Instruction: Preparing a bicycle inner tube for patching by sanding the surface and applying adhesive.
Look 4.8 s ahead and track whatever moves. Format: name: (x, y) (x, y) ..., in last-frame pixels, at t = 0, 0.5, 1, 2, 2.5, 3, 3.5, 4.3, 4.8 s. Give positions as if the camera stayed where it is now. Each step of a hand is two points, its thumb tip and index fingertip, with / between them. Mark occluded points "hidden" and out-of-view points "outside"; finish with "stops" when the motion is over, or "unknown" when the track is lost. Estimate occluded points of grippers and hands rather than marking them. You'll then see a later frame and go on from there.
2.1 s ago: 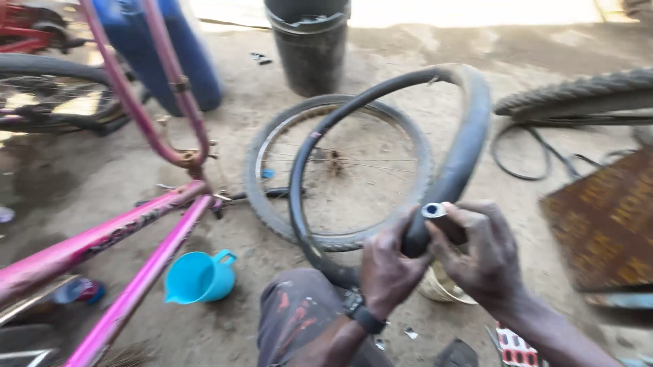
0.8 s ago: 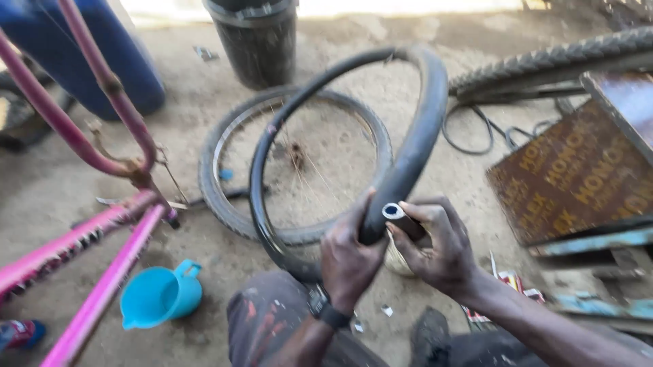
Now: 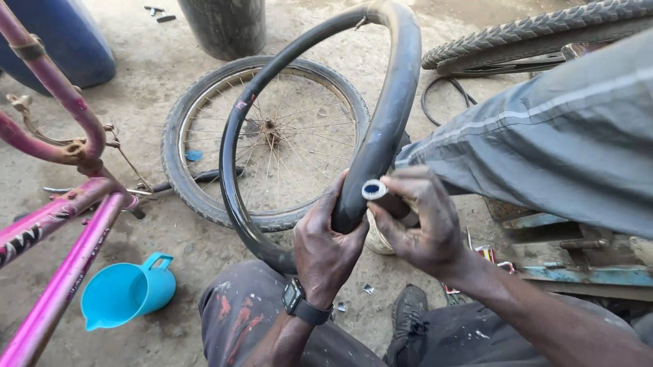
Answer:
black bicycle inner tube: (388, 127) (393, 131) (399, 132) (408, 134) (424, 140) (424, 153) (419, 151) (423, 144) (417, 143)
sandpaper-wrapped metal socket: (390, 202) (405, 210) (390, 213) (407, 216) (389, 213) (391, 217) (416, 227) (418, 224) (435, 209)
left hand: (368, 220)/(343, 173) (373, 221)/(350, 174) (372, 223)/(353, 175) (383, 228)/(363, 182) (382, 225)/(375, 183) (387, 226)/(382, 204) (387, 235)/(373, 191) stops
right hand: (371, 211)/(384, 183) (385, 220)/(397, 191) (378, 221)/(383, 198) (390, 224)/(401, 198) (380, 219)/(387, 199) (383, 222)/(388, 202) (399, 227)/(407, 207) (405, 230)/(418, 206) (420, 220)/(434, 194)

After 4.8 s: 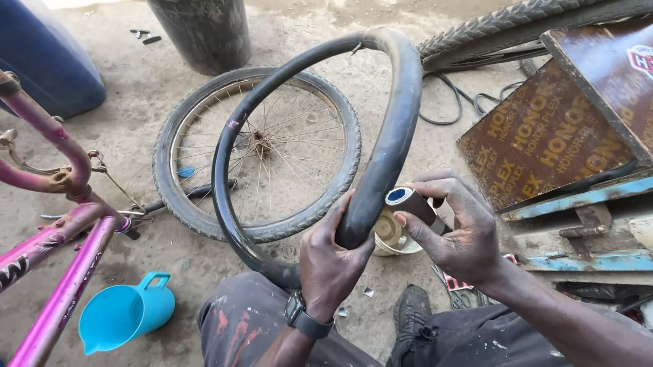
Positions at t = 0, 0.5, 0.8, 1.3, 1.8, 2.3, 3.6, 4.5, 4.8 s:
sandpaper-wrapped metal socket: (414, 208) (393, 213) (387, 222) (390, 225) (397, 222) (395, 214) (399, 217) (423, 198) (422, 201)
right hand: (401, 220)/(412, 192) (377, 226)/(388, 204) (379, 227)/(390, 211) (381, 225)/(391, 211) (389, 222)/(396, 206) (385, 222)/(395, 204) (391, 222)/(395, 197) (415, 209)/(419, 184) (413, 213)/(417, 187)

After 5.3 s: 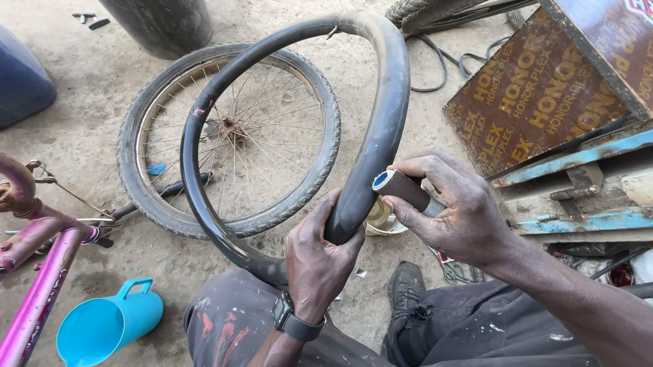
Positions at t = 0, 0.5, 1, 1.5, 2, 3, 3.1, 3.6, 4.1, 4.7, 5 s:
sandpaper-wrapped metal socket: (404, 192) (405, 193) (393, 198) (382, 206) (379, 212) (386, 204) (384, 201) (379, 208) (407, 193) (387, 203) (405, 196)
right hand: (392, 206)/(395, 175) (393, 211)/(395, 176) (379, 210)/(384, 180) (374, 215)/(380, 189) (377, 207)/(381, 192) (379, 211)/(384, 189) (377, 213)/(382, 191) (375, 218)/(378, 194) (398, 205)/(397, 174) (378, 206)/(382, 186) (390, 210)/(402, 194)

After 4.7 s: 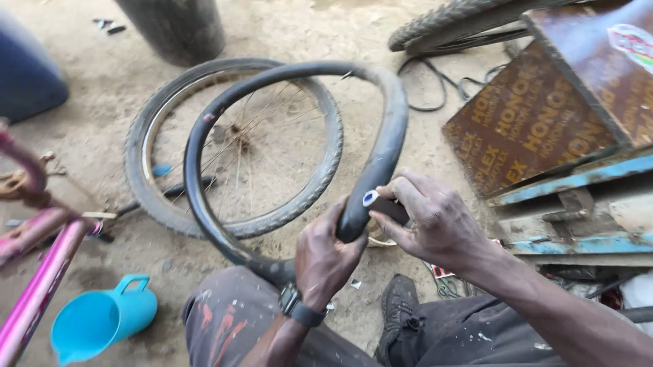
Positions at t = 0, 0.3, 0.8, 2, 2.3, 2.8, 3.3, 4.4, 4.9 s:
black bicycle inner tube: (386, 151) (380, 147) (385, 143) (376, 140) (374, 143) (373, 138) (381, 140) stops
sandpaper-wrapped metal socket: (387, 208) (402, 202) (377, 201) (375, 201) (378, 194) (371, 197) (369, 209) (373, 200) (368, 208)
left hand: (366, 232)/(352, 195) (360, 229)/(343, 194) (361, 230)/(344, 193) (356, 224)/(340, 193) stops
right hand: (378, 211)/(383, 192) (390, 215)/(401, 200) (368, 215)/(381, 193) (365, 203)/(373, 184) (368, 208)/(376, 187) (365, 212)/(369, 192) (369, 209)/(374, 196) (370, 211)/(376, 196) (366, 215)/(372, 195)

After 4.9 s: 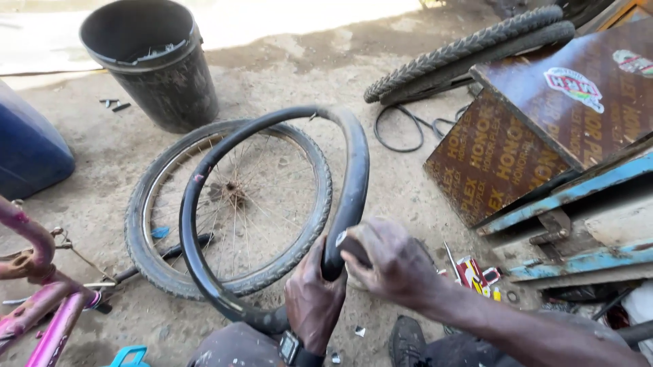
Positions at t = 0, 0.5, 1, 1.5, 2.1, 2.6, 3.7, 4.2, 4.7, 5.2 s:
black bicycle inner tube: (354, 189) (351, 187) (346, 187) (355, 186) (306, 165) (369, 163) (392, 189) (398, 208) (404, 202) (367, 197)
sandpaper-wrapped metal socket: (353, 248) (353, 249) (377, 234) (363, 239) hidden hidden (440, 329) stops
yellow glue tube: hidden hidden hidden hidden (457, 251) (457, 251) (482, 305) (435, 256) (401, 255) (379, 254)
left hand: (342, 264)/(321, 234) (341, 268)/(319, 236) (339, 268)/(314, 236) (343, 267)/(323, 237) (303, 227)/(279, 200) (358, 224)/(341, 196) (368, 241)/(362, 219) (387, 262)/(376, 246) (399, 265)/(381, 245) (375, 274)/(360, 257)
right hand: (347, 255)/(350, 237) (346, 263)/(349, 242) (367, 247)/(371, 224) (352, 254)/(352, 233) unknown

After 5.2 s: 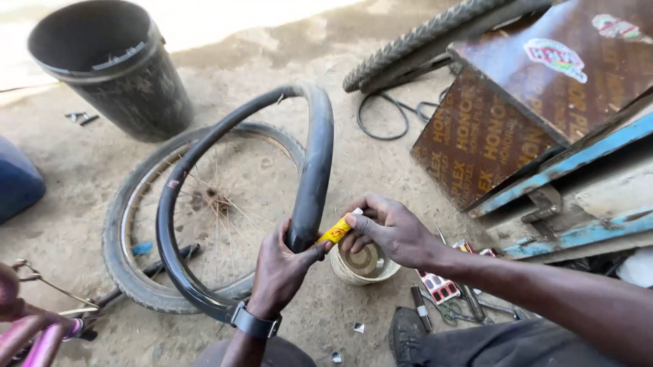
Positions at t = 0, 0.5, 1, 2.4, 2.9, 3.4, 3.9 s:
black bicycle inner tube: (317, 168) (326, 162) (318, 171) (324, 169) (336, 173) (344, 172) (344, 174)
yellow glue tube: (338, 230) (354, 227) (347, 231) (362, 212) (375, 199) (374, 207) (372, 208)
left hand: (330, 249)/(315, 234) (348, 254)/(328, 238) (341, 250)/(321, 235) (348, 249)/(328, 225) (349, 247)/(328, 224) (353, 250)/(332, 226) (355, 251)/(334, 228)
right hand: (351, 224)/(344, 223) (370, 217)/(363, 211) (365, 221)/(355, 205) (359, 226)/(358, 209) (381, 206)/(382, 193) (376, 208)/(377, 198) (372, 209)/(374, 202)

